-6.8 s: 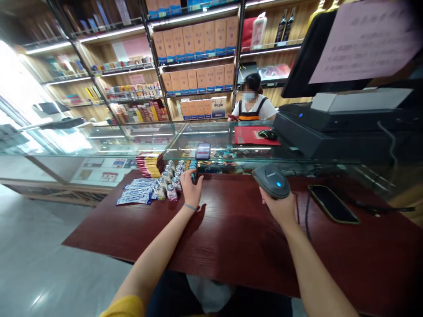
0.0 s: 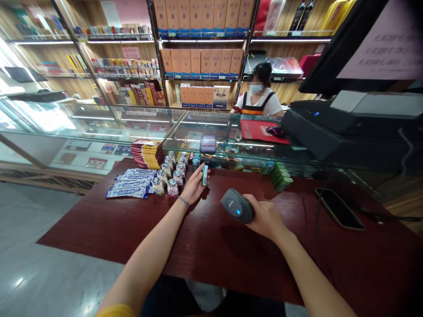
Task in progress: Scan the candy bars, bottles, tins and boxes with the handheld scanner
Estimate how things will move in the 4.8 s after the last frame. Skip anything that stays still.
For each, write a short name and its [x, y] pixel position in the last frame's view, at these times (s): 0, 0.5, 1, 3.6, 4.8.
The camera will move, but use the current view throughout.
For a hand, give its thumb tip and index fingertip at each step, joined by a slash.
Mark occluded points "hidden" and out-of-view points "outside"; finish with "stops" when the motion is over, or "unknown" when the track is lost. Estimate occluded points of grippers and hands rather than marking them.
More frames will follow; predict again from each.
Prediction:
gray handheld barcode scanner: [237, 206] [235, 209] [262, 190] [286, 187] [255, 197]
small blue candy pack: [196, 160] [196, 160] [196, 160] [197, 164] [211, 174]
left hand: [204, 172]/[204, 164] [205, 173]/[205, 164] [216, 180]/[212, 175] [203, 169]/[197, 163] [210, 170]/[209, 163]
right hand: [245, 214]/[241, 198] [245, 216]/[240, 203] [261, 198]/[267, 188] [271, 193]/[280, 186] [255, 205]/[257, 192]

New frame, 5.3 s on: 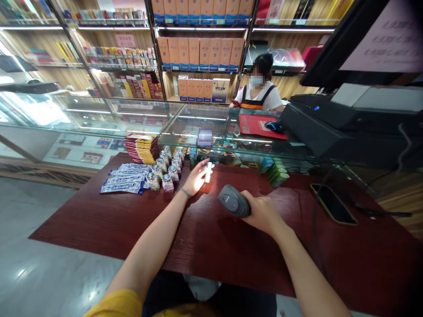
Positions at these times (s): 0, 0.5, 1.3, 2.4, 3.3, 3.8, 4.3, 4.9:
gray handheld barcode scanner: hidden hidden [326, 177] [327, 179] [290, 177] [250, 184] [249, 188] [242, 192]
small blue candy pack: [209, 172] [210, 173] [256, 168] [263, 167] hidden hidden hidden hidden
small blue candy pack: hidden hidden [194, 157] [194, 157] [194, 157] [194, 158] [194, 159] [206, 170]
left hand: [209, 167]/[209, 160] [210, 170]/[208, 162] [258, 170]/[252, 166] [267, 170]/[264, 166] [217, 164]/[211, 157] [199, 163]/[192, 152] [198, 163]/[195, 153] [203, 165]/[203, 158]

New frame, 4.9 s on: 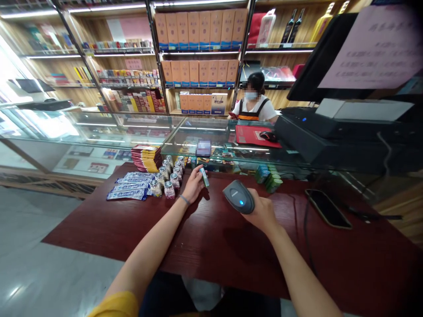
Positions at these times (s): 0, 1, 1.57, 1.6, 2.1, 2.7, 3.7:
gray handheld barcode scanner: [239, 197] hidden [291, 182] [296, 183] [312, 184] [312, 184] [260, 189]
small blue candy pack: [205, 178] [203, 181] [237, 180] [240, 180] [262, 178] [263, 178] hidden
left hand: [203, 173]/[202, 166] [202, 177]/[201, 169] [239, 181]/[234, 174] [242, 181]/[237, 174] [263, 182]/[260, 175] [263, 182]/[261, 176] [198, 172]/[194, 165]

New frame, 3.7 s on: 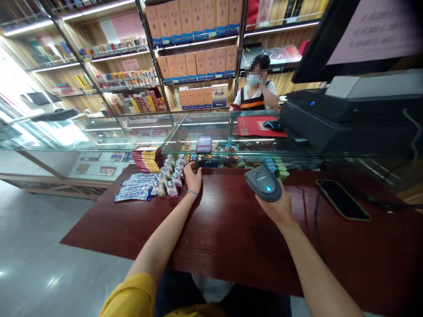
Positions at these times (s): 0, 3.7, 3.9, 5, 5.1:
gray handheld barcode scanner: [264, 183] hidden hidden [255, 184] [247, 188]
small blue candy pack: [195, 166] [271, 174] stops
left hand: [200, 169]/[196, 162] [274, 180]/[269, 173] [274, 180]/[270, 173] [180, 186]/[172, 179] [174, 189]/[166, 181]

